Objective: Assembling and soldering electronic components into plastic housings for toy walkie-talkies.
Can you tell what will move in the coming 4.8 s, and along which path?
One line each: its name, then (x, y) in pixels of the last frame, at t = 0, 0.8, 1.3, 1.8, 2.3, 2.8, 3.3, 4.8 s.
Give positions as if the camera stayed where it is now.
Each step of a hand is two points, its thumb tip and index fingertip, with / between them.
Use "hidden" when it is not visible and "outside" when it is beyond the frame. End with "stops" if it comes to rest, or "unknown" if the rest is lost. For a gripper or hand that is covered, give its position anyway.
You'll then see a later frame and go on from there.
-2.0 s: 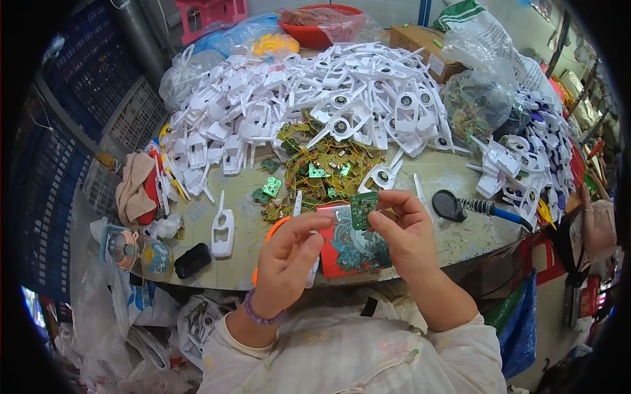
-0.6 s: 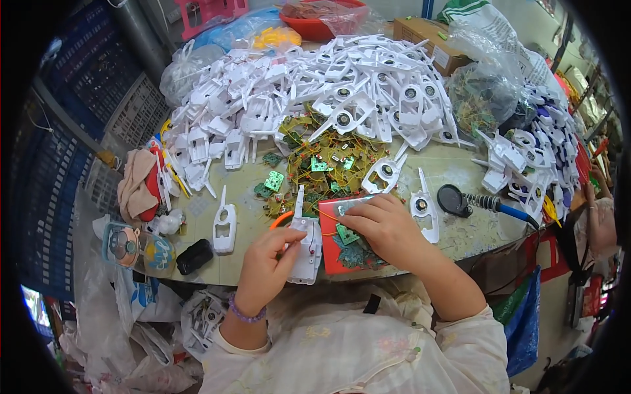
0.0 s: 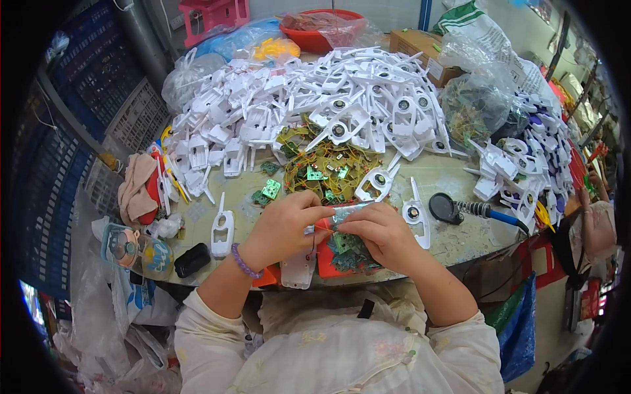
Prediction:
green circuit board with yellow wires: (335, 226) (336, 242) (339, 238) (341, 235) stops
white walkie-talkie back housing: (298, 260) (301, 250) (302, 246) (303, 249) (302, 245) (298, 239) stops
left hand: (324, 233)/(330, 213) (313, 265)/(299, 231) (314, 256)/(309, 244) (318, 258)/(319, 249) (325, 255)/(324, 245) (333, 256)/(332, 249) stops
right hand: (361, 235)/(344, 228) (348, 239)/(336, 227) (331, 249)/(326, 239) (337, 255)/(336, 246) (358, 245)/(366, 225) (357, 240)/(352, 222) unknown

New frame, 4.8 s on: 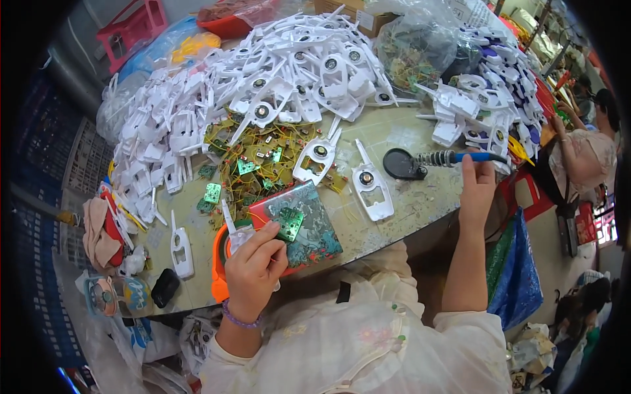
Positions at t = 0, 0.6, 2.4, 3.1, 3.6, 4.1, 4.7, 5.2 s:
blue-handled soldering iron: (461, 158) (412, 269) (342, 297) (345, 297) (370, 280) (458, 206) (413, 202) (359, 210)
right hand: (466, 160)/(473, 151) (451, 286)/(451, 276) (362, 316)/(367, 314) (364, 316)/(367, 313) (384, 302)/(389, 292) (473, 227)/(474, 214) (442, 212)/(437, 201) (390, 217)/(385, 203)

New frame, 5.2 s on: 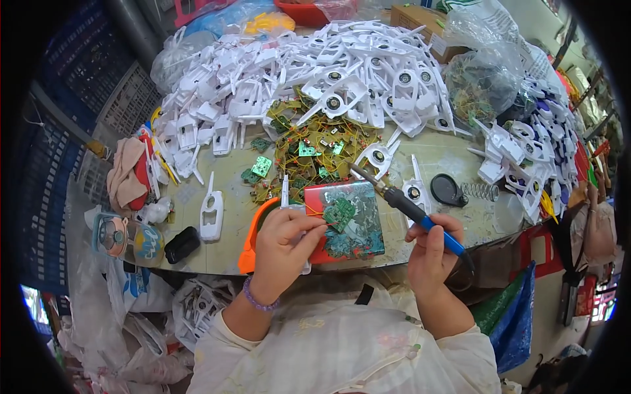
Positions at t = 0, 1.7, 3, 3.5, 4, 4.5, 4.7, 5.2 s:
green circuit board with yellow wires: (339, 214) (328, 217) (327, 218) (327, 217) (327, 220) (321, 218) (322, 218) (326, 218)
blue-handled soldering iron: (416, 215) (379, 195) (400, 266) (403, 266) (407, 269) (535, 249) (538, 232) (499, 194)
right hand: (436, 230)/(434, 216) (409, 204)/(398, 191) (417, 298)/(416, 283) (418, 295)/(417, 280) (417, 301)/(420, 285) (551, 267)/(546, 259) (554, 236)/(546, 235) (500, 194)/(513, 190)

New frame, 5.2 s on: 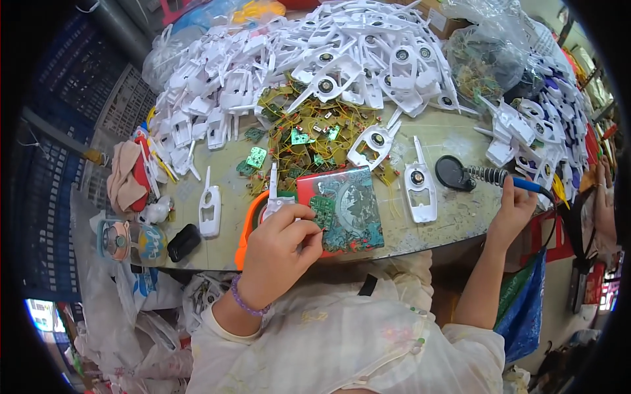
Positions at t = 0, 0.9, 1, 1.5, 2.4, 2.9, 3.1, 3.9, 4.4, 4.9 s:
green circuit board with yellow wires: (322, 211) (287, 217) (271, 229) (255, 227) hidden hidden hidden hidden hidden hidden
blue-handled soldering iron: (511, 180) (508, 183) (508, 183) (508, 183) (508, 183) (508, 183) (508, 183) (508, 183) (508, 183) (557, 260)
white walkie-talkie front housing with speaker: (420, 188) (420, 188) (420, 188) (420, 188) (420, 188) (396, 198) (342, 219) stops
left hand: (315, 235)/(313, 229) (282, 233)/(281, 197) (267, 244)/(265, 207) (252, 238)/(245, 205) (295, 225)/(293, 218) (303, 221)/(301, 214) (310, 221)/(308, 213) (317, 238)/(318, 229) (313, 230)/(312, 222) (328, 223)/(324, 218)
right hand: (512, 180)/(525, 175) (387, 231)/(389, 215) (333, 233)/(326, 203) (307, 234)/(292, 220) (376, 217)/(380, 206) (409, 256)/(400, 242) (372, 276)/(352, 261) (339, 233)/(333, 227) (525, 195)/(534, 195) (575, 270)/(572, 264)

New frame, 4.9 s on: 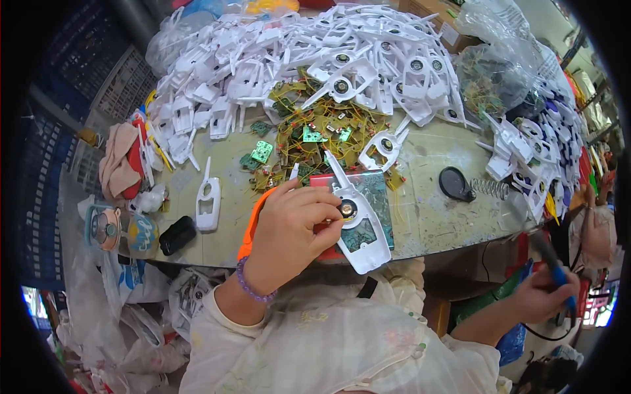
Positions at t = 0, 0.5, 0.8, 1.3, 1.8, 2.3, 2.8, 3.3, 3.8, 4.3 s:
blue-handled soldering iron: (552, 264) (428, 276) (421, 273) (416, 273) (414, 269) (422, 268) (417, 270) (452, 262) (459, 256) (453, 268)
right hand: (566, 275)/(563, 270) (433, 312)/(450, 287) (429, 310)/(444, 282) (413, 312)/(429, 288) (411, 304)/(427, 282) (427, 312)/(439, 284) (415, 308)/(429, 283) (468, 305)/(477, 274) (478, 286)/(485, 264) (464, 313)/(477, 277)

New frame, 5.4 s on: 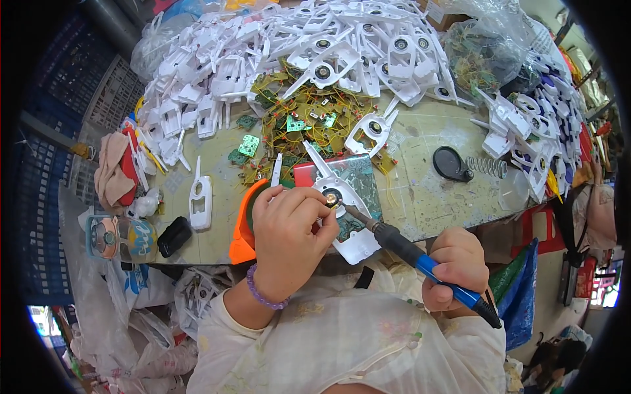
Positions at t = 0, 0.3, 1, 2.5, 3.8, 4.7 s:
white walkie-talkie back housing: (276, 173) (276, 173) (276, 173) (276, 173) (276, 173) (285, 234)
blue-handled soldering iron: (417, 258) (415, 257) (412, 252) (540, 195) (496, 179) (496, 179)
white walkie-talkie front housing with speaker: (342, 213) (342, 213) (342, 213) (342, 213) (324, 209) (289, 216)
left hand: (329, 214)/(323, 217) (329, 214)/(323, 217) (328, 217)/(322, 219) (328, 212)/(318, 209) (264, 215)/(280, 208) (276, 200)/(272, 185)
right hand: (420, 296)/(437, 269) (416, 296)/(433, 270) (423, 293)/(434, 267) (567, 201)/(559, 198) (354, 251)/(365, 226) (326, 258)/(301, 244)

